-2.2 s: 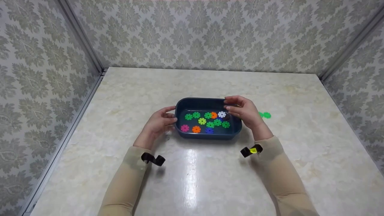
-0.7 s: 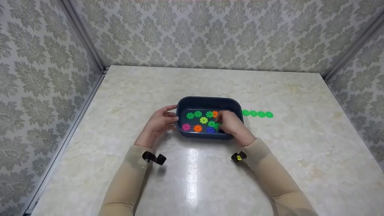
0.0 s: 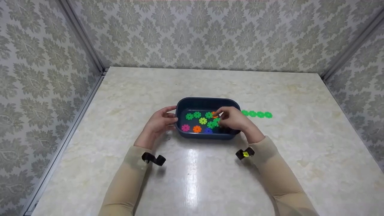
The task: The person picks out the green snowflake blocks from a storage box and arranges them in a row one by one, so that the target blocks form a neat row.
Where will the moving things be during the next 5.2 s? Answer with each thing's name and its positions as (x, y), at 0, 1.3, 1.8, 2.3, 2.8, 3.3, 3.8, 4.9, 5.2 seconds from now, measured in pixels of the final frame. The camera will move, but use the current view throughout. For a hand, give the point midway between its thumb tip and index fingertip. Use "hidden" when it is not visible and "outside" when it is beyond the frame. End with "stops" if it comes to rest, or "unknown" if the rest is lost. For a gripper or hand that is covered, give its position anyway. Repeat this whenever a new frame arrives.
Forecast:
green snowflake block: (217, 122) (251, 104) (262, 104) (272, 108) (276, 114) (276, 115) (276, 115) hidden hidden
right hand: (212, 119) (248, 103) (259, 102) (269, 106) (274, 112) (274, 113) (274, 114) (257, 96) (237, 99)

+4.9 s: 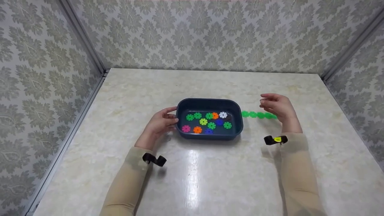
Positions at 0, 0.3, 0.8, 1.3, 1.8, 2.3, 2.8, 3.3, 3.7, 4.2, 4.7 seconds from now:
green snowflake block: (212, 125) (212, 125) (212, 125) (212, 125) (211, 125) (212, 125) (214, 122) (225, 115) (237, 112) (256, 109) (272, 108)
right hand: (257, 97) (238, 100) (211, 112) (207, 119) (207, 124) (208, 125) (210, 120) (222, 114) (234, 111) (251, 107) (269, 105)

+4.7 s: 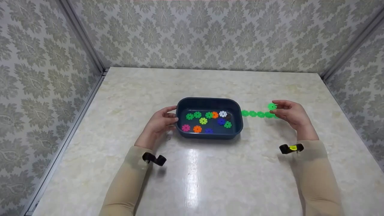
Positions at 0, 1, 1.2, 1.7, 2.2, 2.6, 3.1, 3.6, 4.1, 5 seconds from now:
green snowflake block: (272, 107) (286, 114) stops
green snowflake block: (227, 124) (227, 124) (227, 124) (227, 124) (227, 124) (227, 124) (227, 124) (227, 124) (224, 125) (218, 126)
right hand: (269, 104) (282, 112) (281, 113) (281, 113) (283, 110) (270, 101) (238, 104) (218, 115) (223, 118) (212, 123)

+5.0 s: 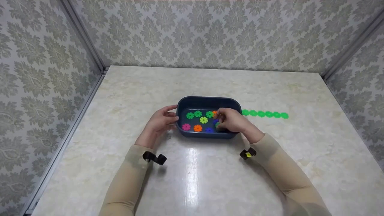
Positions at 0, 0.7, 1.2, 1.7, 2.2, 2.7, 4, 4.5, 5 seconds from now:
green snowflake block: (218, 125) (221, 119) (229, 114) (242, 112) (259, 110) (277, 107) (293, 114) stops
right hand: (212, 122) (217, 116) (227, 113) (239, 111) (256, 108) (274, 105) (292, 112) (294, 113) (293, 109)

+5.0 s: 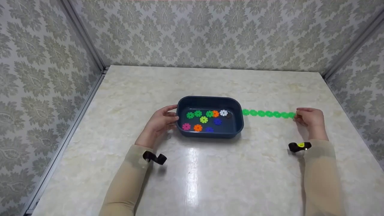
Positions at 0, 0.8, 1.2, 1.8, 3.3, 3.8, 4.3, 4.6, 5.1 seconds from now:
green snowflake block: (209, 113) (209, 113) (209, 113) (209, 113) (212, 120) (212, 120) (216, 114) (223, 112) (236, 110)
right hand: (293, 109) (266, 97) (242, 96) (211, 106) (207, 119) (208, 118) (213, 113) (220, 111) (232, 107)

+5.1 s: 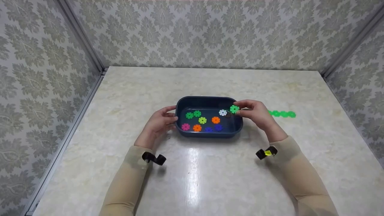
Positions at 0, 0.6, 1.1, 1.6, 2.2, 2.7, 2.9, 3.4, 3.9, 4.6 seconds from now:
green snowflake block: (235, 109) (257, 106) (276, 105) (290, 106) (301, 111) (301, 114) (300, 114) (300, 114) stops
right hand: (231, 107) (254, 103) (274, 103) (287, 104) (298, 109) (298, 112) (298, 112) (298, 113) (299, 111) (290, 98)

